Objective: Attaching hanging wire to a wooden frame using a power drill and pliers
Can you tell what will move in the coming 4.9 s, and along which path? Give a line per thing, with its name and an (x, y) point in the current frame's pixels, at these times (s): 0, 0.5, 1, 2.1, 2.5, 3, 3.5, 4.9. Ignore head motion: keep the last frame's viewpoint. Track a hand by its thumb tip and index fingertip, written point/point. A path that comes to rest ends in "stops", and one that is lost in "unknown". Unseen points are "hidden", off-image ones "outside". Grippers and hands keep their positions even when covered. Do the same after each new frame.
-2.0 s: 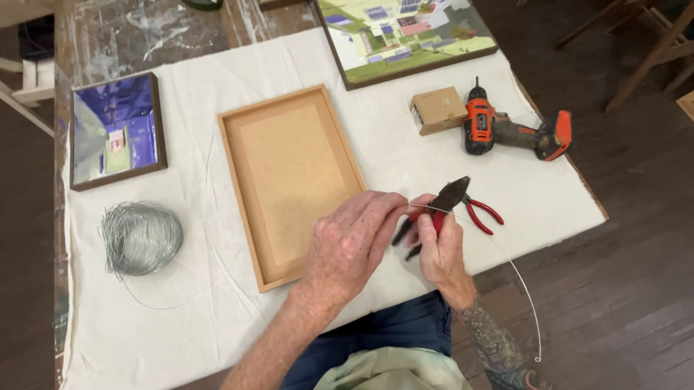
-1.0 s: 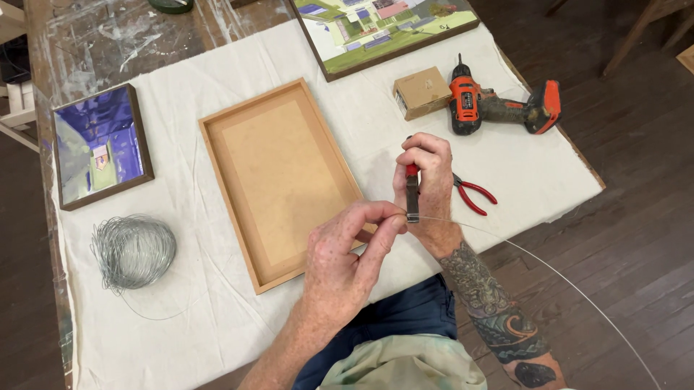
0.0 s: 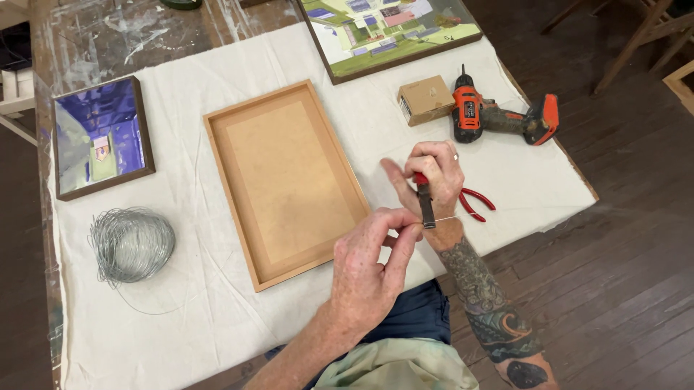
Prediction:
large pliers with red and black handles: (423, 193) (416, 195) (419, 206) (444, 195) (434, 186) (470, 176) (503, 166) hidden
orange and black cordless drill: (496, 116) (496, 116) (496, 116) (496, 116) (496, 116) (496, 116) (496, 116) (429, 240)
short length of silver wire: (450, 219) (549, 258) (568, 252) (521, 237) (508, 233) (463, 182) (428, 143) (406, 174)
left hand: (416, 228)/(415, 229) (407, 227)/(409, 225) (413, 241)/(414, 236) (408, 188)/(412, 184) (434, 184)/(431, 159) (428, 142)/(434, 134) (391, 144)/(401, 139) (252, 289)/(228, 265)
right hand: (383, 159)/(410, 172) (385, 170)/(401, 171) (381, 167)/(405, 187) (421, 188)/(430, 182) (428, 188)/(434, 176) (467, 184)/(476, 172) (493, 169)/(512, 156) (439, 269)/(441, 268)

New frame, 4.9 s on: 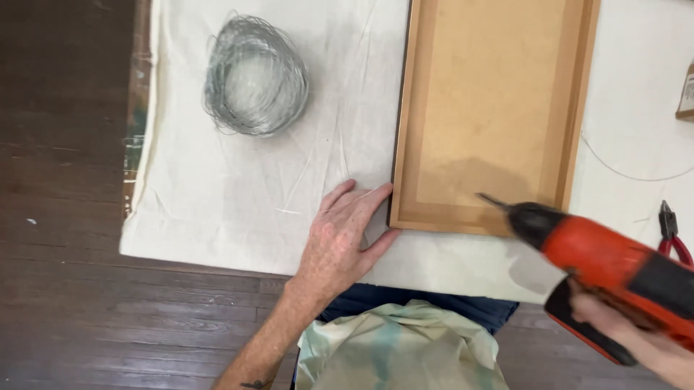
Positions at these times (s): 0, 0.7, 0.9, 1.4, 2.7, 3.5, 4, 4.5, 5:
orange and black cordless drill: (618, 282) (508, 226) (501, 227) (498, 225) (496, 269) (482, 256) (473, 258) (466, 246) (454, 245)
left hand: (396, 228)/(389, 189) (389, 213)/(367, 167) (390, 214)/(367, 164) (390, 218)/(367, 161) (490, 217)/(494, 209) (471, 203)/(480, 192) (458, 208)/(474, 192) stops
right hand: (582, 302)/(580, 300) (490, 255)/(482, 239) (487, 258)/(474, 233) (482, 256)/(471, 230) (455, 241)/(503, 250) (456, 231)/(523, 243) (454, 230)/(512, 242) (457, 230)/(500, 231) (454, 231)/(490, 232)

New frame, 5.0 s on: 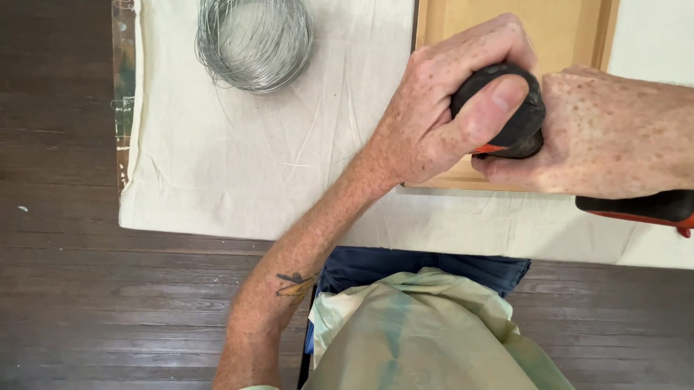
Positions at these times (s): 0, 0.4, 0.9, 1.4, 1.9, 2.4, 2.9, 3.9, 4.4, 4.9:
orange and black cordless drill: (518, 128) (519, 129) (537, 138) outside outside outside outside outside outside (649, 175)
left hand: (518, 83)/(516, 96) (515, 84)/(516, 97) (548, 68)/(554, 69) (525, 204)/(553, 178) (586, 190)/(553, 194) (571, 194)/(577, 174) (571, 196)/(579, 167) (579, 208)/(570, 210) (583, 193)/(587, 176) (568, 170)/(584, 157)
right hand: (479, 166)/(519, 165) (483, 170)/(520, 163) (492, 176)/(534, 169) (668, 193)/(651, 187) (672, 245)/(654, 210) (663, 265)/(653, 228) (655, 254)/(651, 217) (664, 216)/(664, 169) (669, 206)/(649, 158) (635, 212)/(628, 189)

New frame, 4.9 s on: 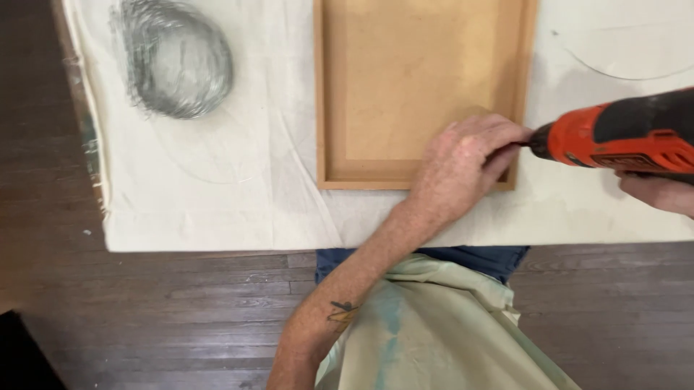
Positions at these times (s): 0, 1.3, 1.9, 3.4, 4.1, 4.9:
orange and black cordless drill: (634, 139) (649, 137) (642, 149) (686, 168) outside outside
left hand: (516, 150)/(529, 134) (522, 146)/(526, 141) (520, 147)/(529, 143) outside outside (687, 63)/outside
right hand: (621, 183)/(612, 158) (603, 176)/(686, 201) (622, 189)/outside (621, 191)/(660, 209) (632, 195)/(661, 195) outside

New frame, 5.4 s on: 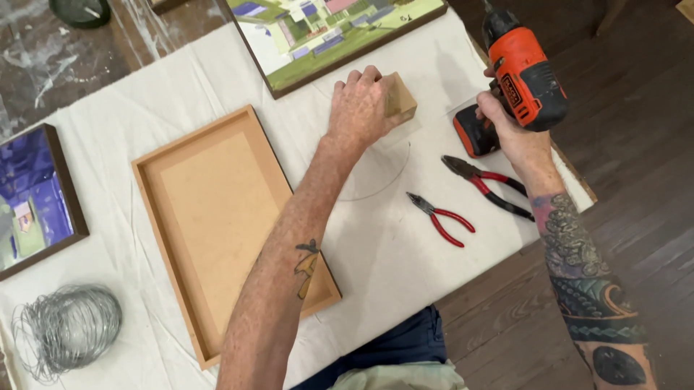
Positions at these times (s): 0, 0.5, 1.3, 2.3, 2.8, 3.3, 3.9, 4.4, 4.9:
short length of silver wire: (383, 188) (383, 188) (383, 188) (383, 188) (383, 188) (383, 188) (352, 204) (316, 226) (294, 253)
small cardboard box: (395, 101) (395, 108) (380, 109) (367, 115) (367, 115) (371, 115) (379, 110) stops
left hand: (411, 116)/(388, 81) (388, 130)/(384, 108) (364, 98)/(362, 91) (349, 120)/(355, 95) (353, 120)/(354, 97) (356, 119)/(355, 101) (310, 204)/(306, 196) (303, 231)/(301, 224) (287, 260)/(273, 236)
right hand: (482, 94)/(485, 74) (475, 109)/(487, 92) (392, 119)/(392, 115) (380, 118)/(374, 116) (376, 113)/(379, 112) (380, 111)/(376, 106) (356, 194)/(364, 172) (317, 220)/(319, 207) (275, 257)/(283, 245)

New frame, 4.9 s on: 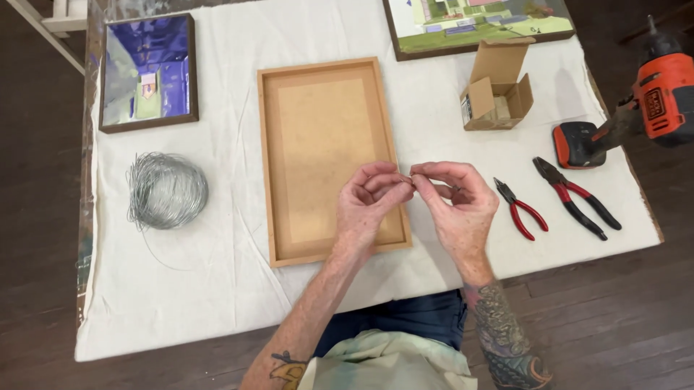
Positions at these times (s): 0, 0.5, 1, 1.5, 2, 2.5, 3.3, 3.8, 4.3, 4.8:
orange and black cordless drill: (638, 114) (638, 114) (638, 114) (638, 114) (638, 114) (638, 114) (638, 114) (638, 114) (500, 162) (330, 222)
short length of silver wire: (415, 184) (425, 207) (419, 204) (406, 200) (377, 199) (273, 231) (298, 192) (307, 193) (307, 192) (307, 169)
small brass screw: (410, 180) (415, 195) (416, 198) (401, 194) (372, 196) (265, 233) (269, 232) (279, 230) stops
left hand: (408, 187)/(395, 167) (415, 204)/(396, 178) (415, 207)/(396, 185) (403, 201)/(390, 184) (379, 203)/(371, 186) (262, 238)/(263, 230) (262, 239)/(264, 234) (276, 235)/(278, 228) (274, 241)/(275, 234) (274, 241)/(280, 231)
right hand: (413, 176)/(426, 167) (417, 189)/(427, 176) (415, 195)/(425, 178) (405, 199)/(404, 181) (378, 204)/(377, 180) (276, 229)/(273, 234) (396, 220)/(396, 202) unknown

